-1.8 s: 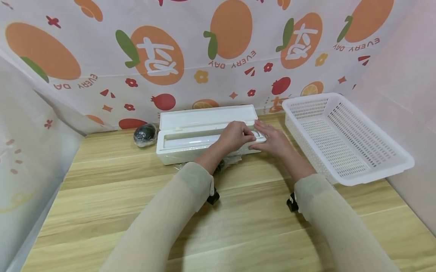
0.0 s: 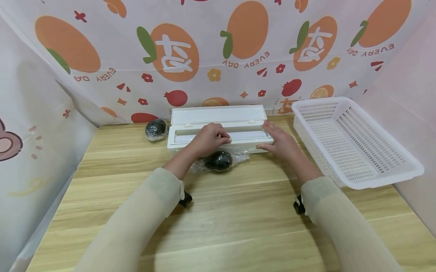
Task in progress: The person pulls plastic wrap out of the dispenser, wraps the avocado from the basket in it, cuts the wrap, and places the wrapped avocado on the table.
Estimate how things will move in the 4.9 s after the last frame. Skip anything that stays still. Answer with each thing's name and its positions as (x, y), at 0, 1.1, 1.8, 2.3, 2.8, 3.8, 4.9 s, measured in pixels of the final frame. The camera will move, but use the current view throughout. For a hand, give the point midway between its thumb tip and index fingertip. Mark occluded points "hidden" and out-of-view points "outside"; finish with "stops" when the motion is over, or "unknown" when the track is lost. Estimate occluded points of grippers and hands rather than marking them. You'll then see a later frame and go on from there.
sheet of clear plastic wrap: (233, 158) (233, 158) (233, 158) (233, 158) (233, 158) (232, 160) (223, 157)
left hand: (220, 141) (201, 143) (180, 145) (166, 145) (160, 143) (208, 160) (209, 162)
right hand: (249, 136) (249, 136) (248, 136) (248, 136) (249, 136) (247, 142) (218, 154)

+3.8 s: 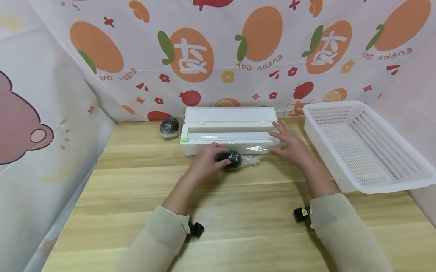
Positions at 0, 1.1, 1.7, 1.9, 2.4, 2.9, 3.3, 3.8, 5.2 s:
sheet of clear plastic wrap: (243, 159) (234, 155) (232, 156) (232, 157) (233, 158) (231, 158) (237, 161) (235, 159) (231, 163)
left hand: (219, 158) (220, 160) (218, 156) (220, 157) (216, 164) (217, 160) (217, 160) (216, 161) (202, 163)
right hand: (258, 142) (229, 153) (223, 160) (223, 160) (225, 162) (229, 158) (231, 159) (231, 167) (229, 166)

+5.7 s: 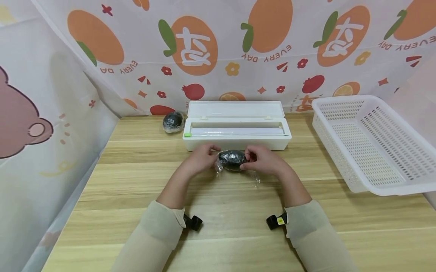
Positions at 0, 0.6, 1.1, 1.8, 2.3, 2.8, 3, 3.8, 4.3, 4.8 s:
sheet of clear plastic wrap: (234, 161) (233, 163) (234, 164) (233, 168) (232, 169) stops
left hand: (208, 155) (214, 162) (220, 166) (223, 168) (226, 165) (224, 165) (224, 164) (221, 163) (220, 161) (219, 158)
right hand: (233, 165) (231, 163) (230, 161) (225, 157) (223, 163) stops

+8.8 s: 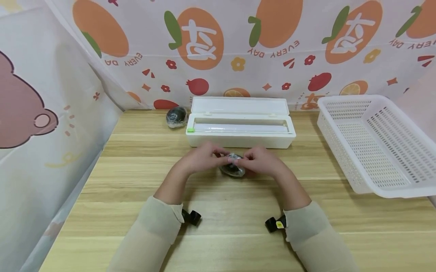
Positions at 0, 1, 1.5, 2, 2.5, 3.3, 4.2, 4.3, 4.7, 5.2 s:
right hand: (230, 168) (222, 161) (222, 155) (217, 156) (218, 157) (221, 159) (219, 160) (217, 162) (219, 161) (220, 158)

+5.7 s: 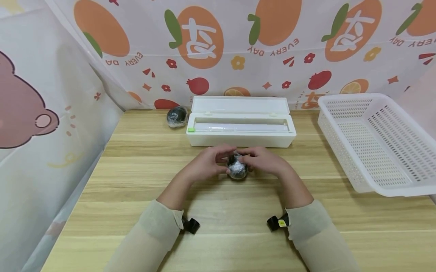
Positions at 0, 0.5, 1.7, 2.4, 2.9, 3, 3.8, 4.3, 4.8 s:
dark green avocado: (238, 167) (238, 168) (236, 165) (235, 159) (236, 156) stops
sheet of clear plastic wrap: (238, 167) (238, 168) (236, 165) (235, 159) (236, 156) stops
left hand: (223, 161) (224, 163) (223, 158) (221, 154) (220, 152) stops
right hand: (226, 154) (224, 157) (227, 160) (230, 156) (230, 154) (230, 155) (230, 159) (234, 156) (234, 158)

